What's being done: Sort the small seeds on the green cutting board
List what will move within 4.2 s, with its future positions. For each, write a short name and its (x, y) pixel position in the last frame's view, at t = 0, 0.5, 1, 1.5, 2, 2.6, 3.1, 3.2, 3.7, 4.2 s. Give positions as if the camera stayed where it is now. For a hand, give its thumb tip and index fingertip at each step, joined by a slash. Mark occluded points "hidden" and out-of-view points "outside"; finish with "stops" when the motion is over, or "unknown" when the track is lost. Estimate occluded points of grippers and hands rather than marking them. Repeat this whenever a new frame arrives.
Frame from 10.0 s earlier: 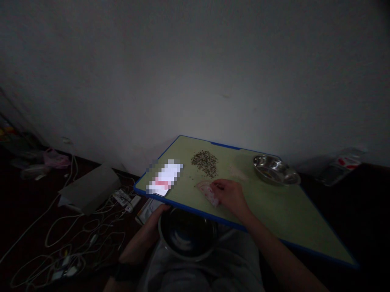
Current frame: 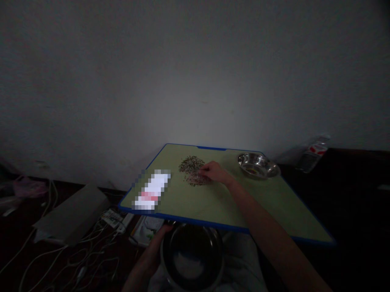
clear pink plastic protractor: (196, 175) (196, 178) (197, 180) (197, 180) (206, 181) (209, 185) (207, 182) stops
deep steel bowl: (192, 255) (192, 255) (193, 255) (193, 255) (193, 255) (196, 257) (198, 257) (200, 258) stops
left hand: (175, 226)/(179, 227) (175, 226)/(178, 229) (174, 225)/(180, 226) (175, 226)/(181, 228) (176, 225)/(182, 225) (178, 227)/(184, 230) (180, 229)/(185, 234) stops
right hand: (199, 172)/(200, 176) (198, 173)/(199, 178) (198, 176)/(199, 180) (197, 176)/(200, 180) (206, 178)/(209, 179) (209, 182)/(211, 183) (207, 179)/(210, 180) stops

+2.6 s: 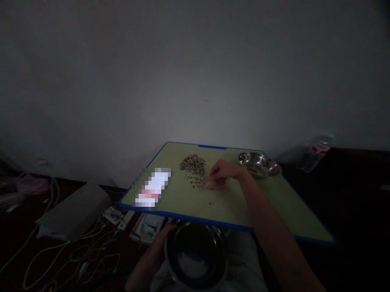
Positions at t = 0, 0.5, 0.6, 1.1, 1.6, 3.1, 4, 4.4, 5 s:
clear pink plastic protractor: (210, 183) (208, 180) (207, 180) (207, 181) (206, 181) (206, 182) (219, 215) (206, 187) (198, 185)
deep steel bowl: (196, 254) (198, 254) (200, 255) (203, 257) (202, 257) (196, 251) (202, 255) (196, 251) (186, 245)
left hand: (178, 225)/(184, 228) (180, 227)/(185, 232) (181, 227)/(186, 232) (183, 228)/(189, 234) (183, 228)/(188, 233) (178, 224)/(182, 227) (181, 229)/(185, 232) unknown
right hand: (210, 181)/(211, 181) (208, 178)/(210, 179) (208, 177)/(210, 178) (207, 178)/(209, 180) (207, 179)/(208, 180) (205, 178)/(207, 181) (223, 208)/(222, 214) (209, 182)/(207, 184) (201, 178)/(200, 181)

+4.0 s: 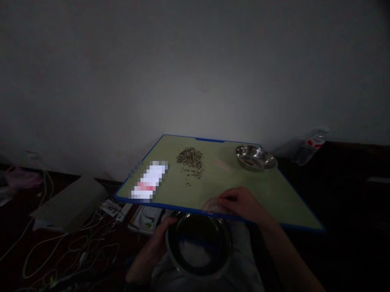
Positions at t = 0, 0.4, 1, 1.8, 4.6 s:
clear pink plastic protractor: (215, 207) (203, 180) (195, 178) (191, 200) (198, 174)
deep steel bowl: (199, 244) (192, 240) (183, 235) (182, 236) hidden
right hand: (220, 200)/(218, 205) (206, 175)/(204, 177) (198, 171)/(197, 174) (192, 194)/(192, 199) (201, 168)/(205, 175)

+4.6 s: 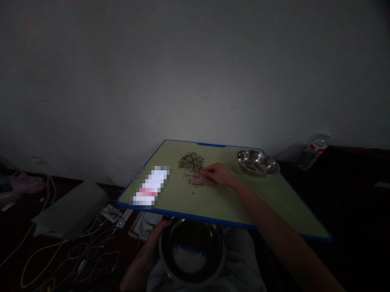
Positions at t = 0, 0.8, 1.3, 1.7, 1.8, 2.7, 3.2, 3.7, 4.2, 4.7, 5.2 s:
clear pink plastic protractor: (199, 179) (198, 180) (198, 184) (197, 186) (197, 186) (198, 188) (198, 190) stops
right hand: (202, 173)/(206, 180) (201, 174)/(204, 180) (200, 177)/(202, 183) (200, 180)/(200, 184) (199, 180)/(199, 184) (198, 182)/(197, 184) (197, 184)/(197, 187) stops

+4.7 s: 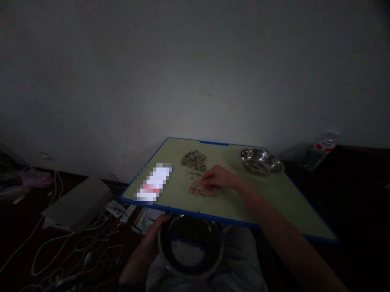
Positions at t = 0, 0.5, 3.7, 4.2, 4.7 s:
clear pink plastic protractor: (201, 189) (200, 189) (205, 189) (203, 201) (200, 205)
right hand: (202, 184)/(202, 187) (199, 184)/(200, 187) (208, 184)/(207, 186) (205, 196)/(204, 198) (202, 200)/(202, 205)

